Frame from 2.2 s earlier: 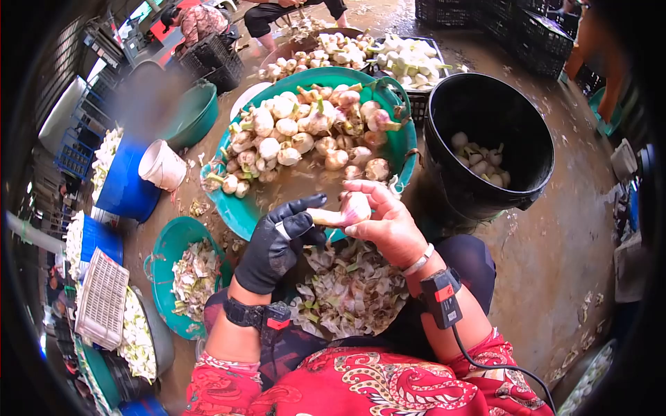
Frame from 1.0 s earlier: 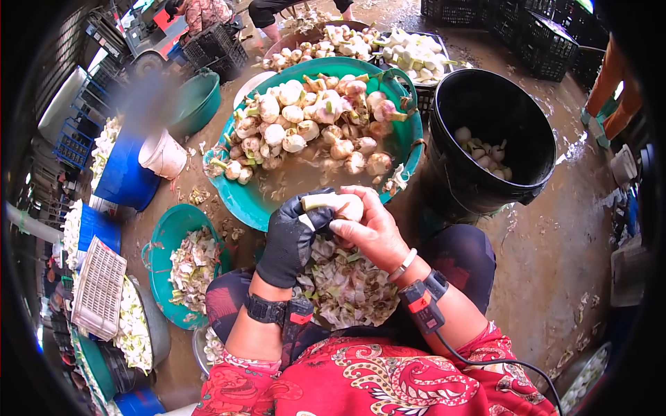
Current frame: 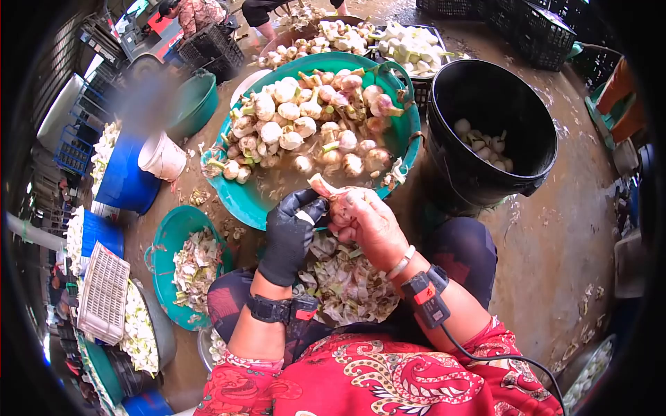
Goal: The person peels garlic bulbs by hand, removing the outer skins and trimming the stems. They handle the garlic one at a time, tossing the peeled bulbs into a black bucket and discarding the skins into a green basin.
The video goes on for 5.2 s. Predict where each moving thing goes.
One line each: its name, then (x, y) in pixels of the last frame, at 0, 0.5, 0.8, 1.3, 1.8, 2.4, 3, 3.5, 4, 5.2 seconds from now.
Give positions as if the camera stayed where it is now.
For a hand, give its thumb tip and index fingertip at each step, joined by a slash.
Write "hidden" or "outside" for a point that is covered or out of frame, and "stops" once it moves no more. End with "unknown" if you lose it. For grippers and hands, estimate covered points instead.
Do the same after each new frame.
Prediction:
garlic bulb with pink streaks: (339, 207) (342, 210) (336, 210) (336, 218) (359, 230) (343, 222) (340, 219) (301, 237) (313, 244) (317, 231)
left hand: (320, 202)/(322, 192) (322, 206)/(322, 190) (312, 201)/(312, 185) (293, 206)/(304, 201) (237, 201)/(243, 192) (321, 239)/(328, 225) (306, 259)/(306, 230) (300, 256)/(299, 219) (321, 257)/(318, 229) (292, 232)/(314, 213)
right hand: (345, 202)/(336, 199) (356, 192)/(342, 207) (351, 196)/(339, 201) (355, 209)/(328, 187) (381, 227)/(348, 200) (347, 233)/(335, 198) (347, 233)/(339, 195) (342, 268)/(331, 234) (332, 243)/(336, 243) (338, 237)/(331, 229)

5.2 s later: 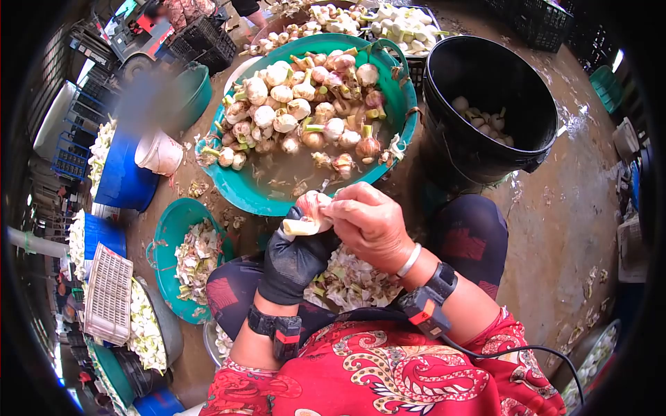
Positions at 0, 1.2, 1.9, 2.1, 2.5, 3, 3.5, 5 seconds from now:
garlic bulb with pink streaks: (313, 210) (313, 215) (316, 224) (314, 217) (323, 240) (472, 108) hidden hidden
left hand: (287, 213)/(309, 192) (285, 211)/(307, 198) (282, 219)/(323, 208) (289, 213)/(318, 198) (298, 229)/(335, 212) (308, 177)/(309, 153) (356, 149)/(361, 127) (313, 194)/(321, 184)
right hand: (335, 215)/(327, 206) (346, 215)/(335, 206) (354, 193)/(356, 192) (326, 234)/(337, 223) (367, 176)/(372, 176) (498, 103)/(459, 106) (410, 122)/(403, 123) (330, 201)/(334, 169)

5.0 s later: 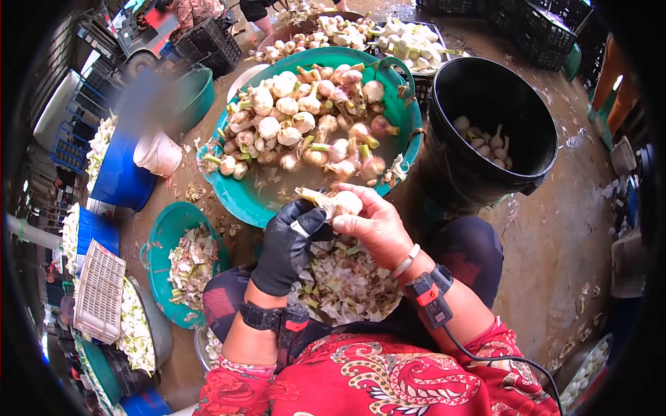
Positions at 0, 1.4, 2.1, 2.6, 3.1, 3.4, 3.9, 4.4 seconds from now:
white garlic bulb with thin stem: (343, 205) (342, 220) (326, 219) (297, 208) (304, 196) (465, 125) hidden hidden
garlic bulb with long green stem: hidden hidden hidden (336, 193) (336, 193) (336, 193) (337, 187) (359, 194)
left hand: (319, 213)/(327, 203) (303, 217)/(303, 199) (295, 215)/(306, 201) (283, 210)/(291, 195) (279, 201)/(288, 187) (311, 191)/(310, 173) (326, 190)/(324, 186) (296, 218)/(302, 206)
right hand: (336, 221)/(339, 188) (352, 215)/(336, 214) (346, 204)/(341, 233) (342, 261)/(332, 244) (351, 240)/(345, 230) (479, 141)/(453, 136) (396, 169)/(390, 160) (351, 213)/(358, 186)

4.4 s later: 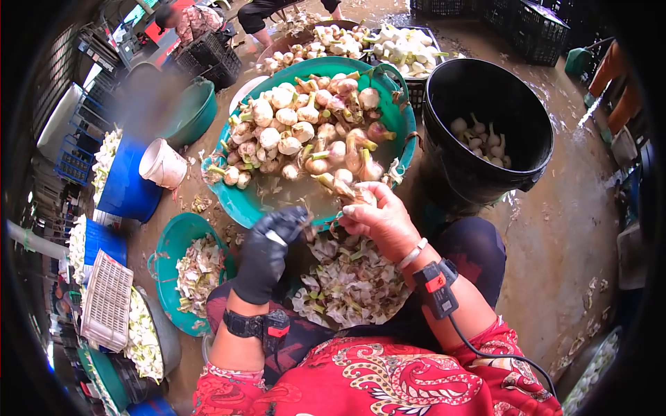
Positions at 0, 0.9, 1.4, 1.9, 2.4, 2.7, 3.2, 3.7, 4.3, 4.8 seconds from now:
garlic bulb with long green stem: (354, 198) (343, 223) (345, 226) (341, 221) (337, 223) (332, 226) (337, 223) (337, 225) (319, 226) (314, 250)
left hand: (295, 222)/(301, 211) (321, 234)/(327, 219) (318, 239)/(329, 228) (315, 249)/(317, 234) (315, 222)/(322, 207) (312, 229)/(316, 210) (309, 236)/(314, 221) (305, 239)/(306, 222) (313, 240)/(305, 220) (316, 265)/(310, 249)
right hand: (347, 216)/(354, 190) (337, 225)/(337, 211) (348, 219)/(345, 210) (346, 230)/(335, 194) (336, 246)/(332, 205) (328, 247)/(331, 208) (338, 226)/(330, 212) (348, 221)/(329, 214) (329, 234)/(330, 213) (337, 246)/(339, 245)

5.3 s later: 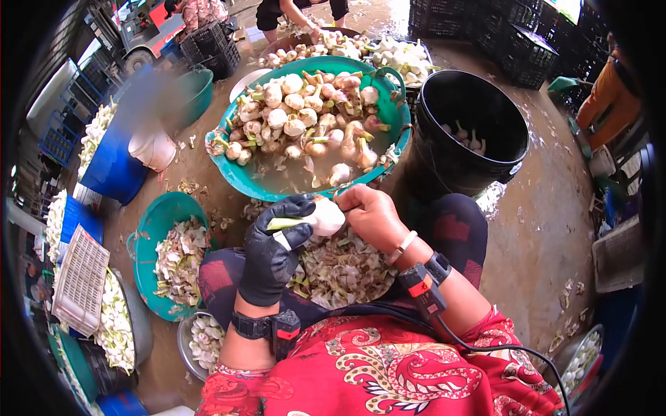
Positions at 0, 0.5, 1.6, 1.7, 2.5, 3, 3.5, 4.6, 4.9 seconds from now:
garlic bulb with long green stem: (324, 216) (332, 199) (337, 206) (337, 207) (333, 220) (324, 243) (334, 225) (330, 211) (321, 207)
left hand: (307, 229)/(304, 211) (316, 228)/(308, 198) (310, 201)/(317, 189) (311, 206)/(317, 192) (316, 224)/(319, 206) (310, 229)/(313, 200) (313, 223)/(317, 204) (321, 219)/(322, 205) (292, 204)/(296, 193)
right hand: (347, 204)/(344, 200) (337, 213)/(339, 186) (330, 231)/(335, 191) (331, 230)/(336, 191) (330, 242)/(331, 203) (337, 217)/(316, 235) (347, 199)/(332, 203) (348, 214)/(353, 210) (359, 255)/(356, 247)

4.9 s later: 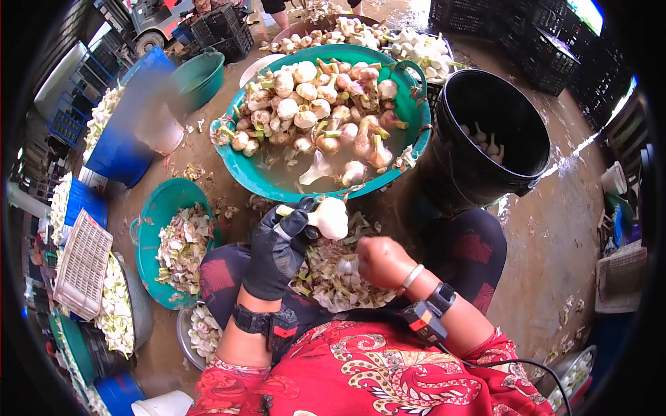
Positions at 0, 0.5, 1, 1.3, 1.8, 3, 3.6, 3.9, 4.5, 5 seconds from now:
garlic bulb with long green stem: (329, 217) (481, 133) hidden hidden hidden hidden hidden hidden hidden hidden
garlic bulb with short stem: (354, 172) (354, 172) (354, 172) (354, 172) (346, 171) (359, 190) (353, 194) (347, 196) (358, 188) (360, 183)
left hand: (297, 212)/(303, 200) (326, 180)/(328, 168) (351, 179)/(349, 167) (316, 162)/(322, 150) (346, 179)/(344, 167) (333, 190)/(338, 173) (328, 192)/(334, 181) (332, 187)/(335, 182) (341, 212)/(340, 209) (323, 191)/(321, 173)
right hand: (366, 264)/(363, 256) (484, 141)/(452, 138) (409, 170)/(399, 165) (388, 191)/(382, 179) (392, 215)/(376, 202) (354, 196)/(356, 174) (360, 188)/(349, 181) (356, 190)/(345, 184) (355, 193)/(360, 171) (350, 203)/(358, 163)

